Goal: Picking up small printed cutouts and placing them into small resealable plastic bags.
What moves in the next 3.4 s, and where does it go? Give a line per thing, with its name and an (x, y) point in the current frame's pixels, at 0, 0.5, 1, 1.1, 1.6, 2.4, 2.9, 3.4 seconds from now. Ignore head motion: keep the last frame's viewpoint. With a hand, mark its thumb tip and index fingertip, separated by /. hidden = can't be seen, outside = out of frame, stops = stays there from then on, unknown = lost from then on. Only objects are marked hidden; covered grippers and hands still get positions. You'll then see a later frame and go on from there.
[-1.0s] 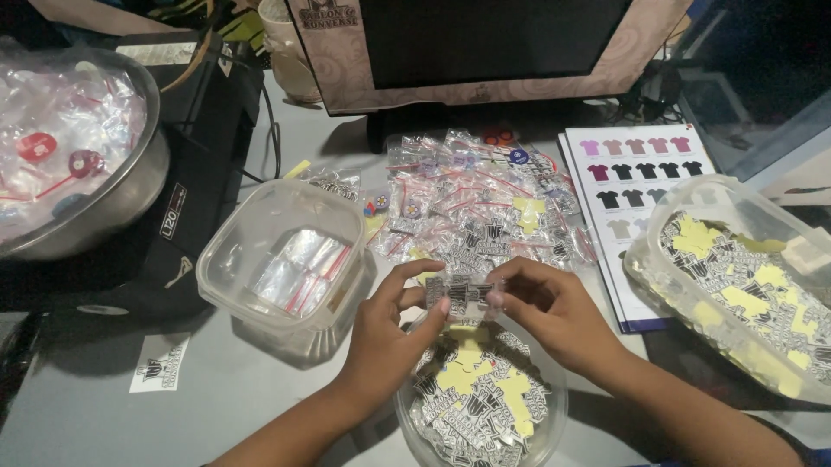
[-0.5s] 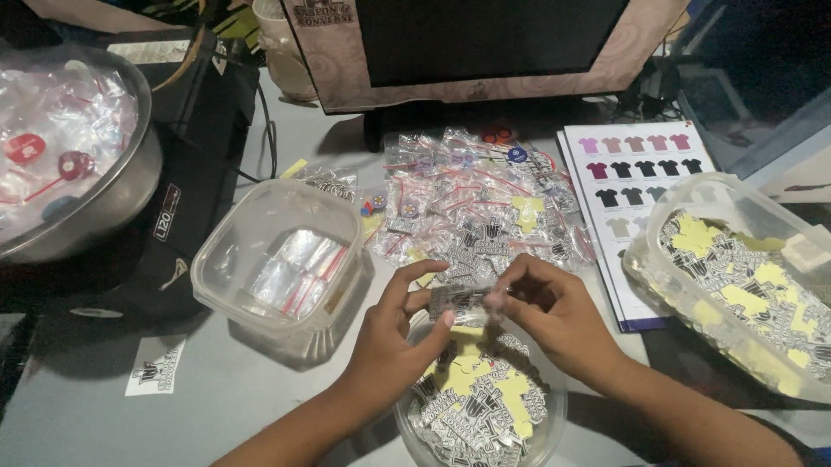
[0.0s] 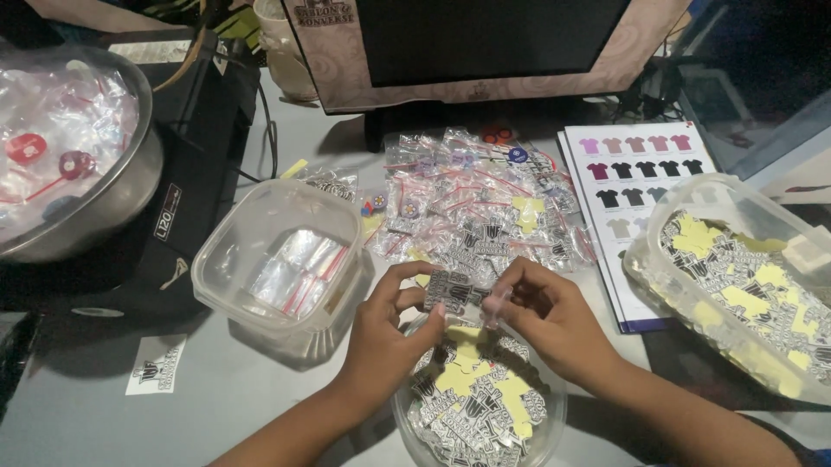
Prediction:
small clear resealable bag with printed cutout: (462, 297) (466, 298) (466, 299) (470, 299) (470, 302) (466, 285) (468, 276) (511, 262)
left hand: (443, 309)/(436, 275) (451, 315)/(449, 277) (448, 313)/(450, 279) (443, 308)/(451, 279) (440, 303)/(450, 279) (437, 292)/(433, 273) (438, 292)/(433, 271) (449, 304)/(448, 288)
right hand: (488, 305)/(493, 306) (485, 300)/(489, 303) (483, 309)/(488, 305) (484, 311)/(495, 308) (484, 311)/(484, 299) (508, 268)/(489, 253) (506, 270)/(499, 273) (547, 243)/(536, 241)

